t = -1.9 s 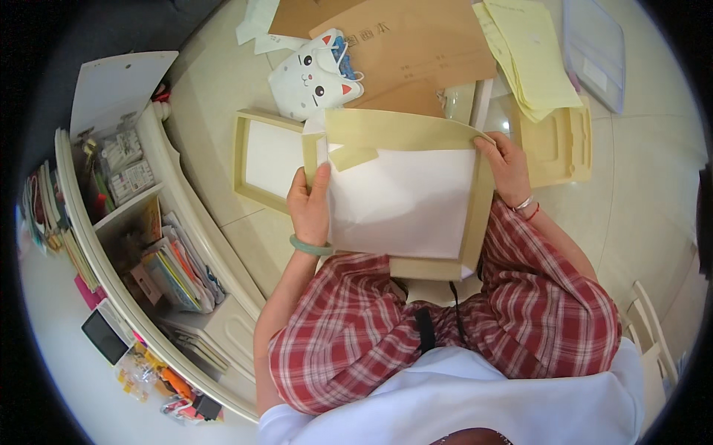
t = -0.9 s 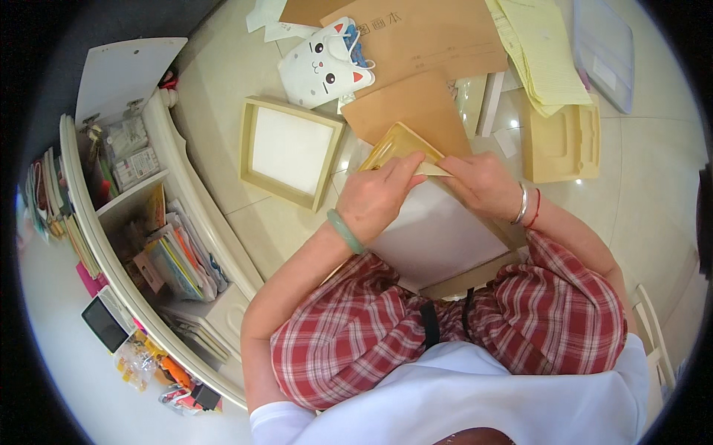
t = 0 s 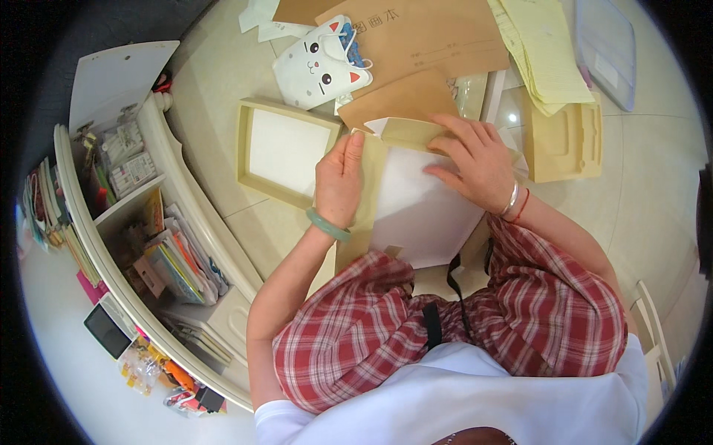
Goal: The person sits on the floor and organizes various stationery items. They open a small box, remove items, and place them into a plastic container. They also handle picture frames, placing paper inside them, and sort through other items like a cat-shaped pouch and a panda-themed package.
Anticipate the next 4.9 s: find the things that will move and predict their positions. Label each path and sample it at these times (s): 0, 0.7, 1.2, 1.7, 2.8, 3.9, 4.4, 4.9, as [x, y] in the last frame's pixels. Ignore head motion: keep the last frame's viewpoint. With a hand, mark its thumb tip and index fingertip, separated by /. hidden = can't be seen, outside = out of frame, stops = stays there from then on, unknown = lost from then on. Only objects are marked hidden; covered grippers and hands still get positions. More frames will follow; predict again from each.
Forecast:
tan cardboard box with white interior: [414, 198] [425, 169] [394, 144] [279, 170] [285, 155] stops
yellow plastic tray insert: [403, 129] [403, 129] [403, 129] [405, 188] [557, 134] [610, 181] stops
panda-print package: [476, 96] [476, 96] [476, 96] [476, 96] [476, 96] [476, 96] [470, 105] [557, 76]
crumpled white paper strip: hidden hidden hidden hidden [425, 134] [453, 162] [450, 215] [450, 215]
left hand: [359, 137]/[366, 151] [366, 163]/[359, 152] [314, 150]/[325, 151] [238, 208]/[259, 208] [321, 165]/[318, 150] [430, 181]/[426, 152] [408, 175]/[404, 157] [394, 144]/[395, 133]
right hand: [439, 163]/[439, 144] [483, 79]/[481, 84] [491, 103]/[476, 113] [437, 176]/[441, 171] [593, 161]/[592, 157] [545, 117]/[536, 108] [496, 100]/[495, 102] [628, 138]/[630, 137]

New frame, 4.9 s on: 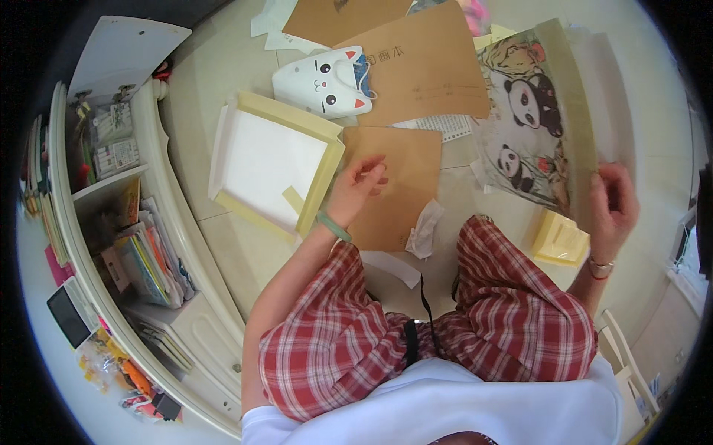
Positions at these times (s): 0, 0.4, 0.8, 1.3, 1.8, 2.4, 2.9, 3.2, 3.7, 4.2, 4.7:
panda-print package: [540, 122] [513, 127] [461, 143] [436, 159] [467, 176] [436, 163] [449, 188] [458, 184] [471, 173] [458, 167] [446, 169]
left hand: [382, 168]/[382, 158] [413, 161]/[411, 132] [406, 176]/[392, 147] [407, 192]/[389, 158] [403, 218]/[405, 164] [394, 172]/[386, 147] [417, 209]/[400, 159] [408, 206]/[397, 152] [398, 189]/[395, 135] [381, 173]/[378, 129] [371, 173]/[361, 136]
right hand: [596, 176]/[598, 176] [617, 189]/[611, 188] [547, 169]/[533, 160] [503, 152]/[505, 138] [513, 192]/[522, 136] [447, 215]/[444, 175] [434, 158]/[438, 113] [440, 154]/[447, 114] [450, 143]/[466, 109] [459, 123]/[465, 101] [506, 151]/[505, 146]

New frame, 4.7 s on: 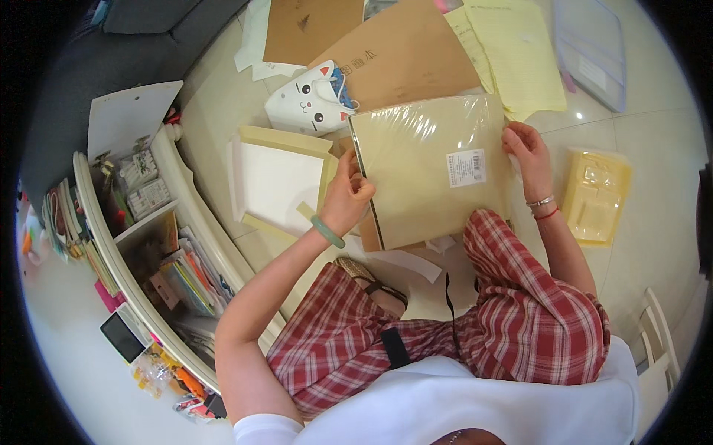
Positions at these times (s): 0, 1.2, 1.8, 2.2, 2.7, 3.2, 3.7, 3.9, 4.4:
panda-print package: [429, 169] [389, 119] [374, 101] [378, 124] [459, 150] [514, 149] [509, 143] [536, 138] [554, 212]
white cat-shaped gift bag: [310, 101] [310, 101] [310, 101] [310, 101] [310, 101] [310, 101] [317, 114] [309, 109] [357, 156]
left hand: [368, 181]/[353, 145] [340, 166]/[322, 118] [378, 162]/[315, 93] [339, 203]/[306, 148] [384, 261]/[386, 228] [358, 188]/[364, 169] [311, 111]/[308, 91] [304, 111]/[300, 98] [349, 158]/[332, 144]
right hand: [510, 132]/[510, 124] [431, 263]/[417, 236] [429, 195]/[401, 184] [502, 109]/[508, 79] [515, 115]/[513, 100] [515, 127]/[476, 95] [504, 106]/[472, 89] [530, 112]/[500, 97] [490, 167]/[487, 139]

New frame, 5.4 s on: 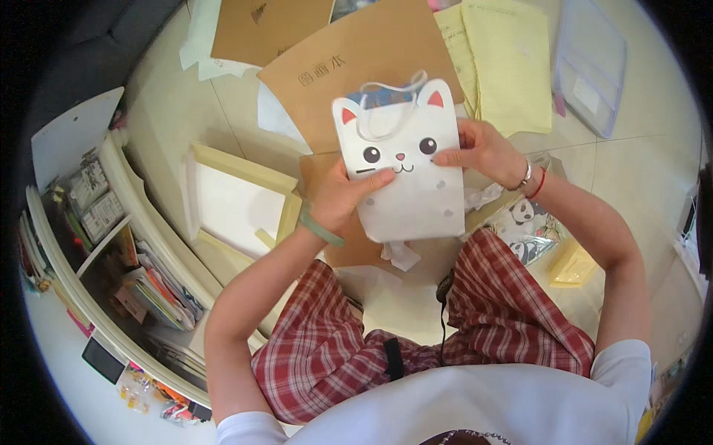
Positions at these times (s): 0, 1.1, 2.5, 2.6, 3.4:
white cat-shaped gift bag: [401, 165] [220, 249] [156, 306] [156, 307] [156, 323]
left hand: [394, 176]/[386, 149] [267, 217]/[272, 184] [166, 323]/[168, 310] [166, 323]/[168, 311] [174, 304]/[154, 310]
right hand: [437, 163]/[429, 142] [339, 169]/[331, 149] [327, 190]/[324, 188] [328, 189]/[325, 188] [358, 185]/[355, 185]

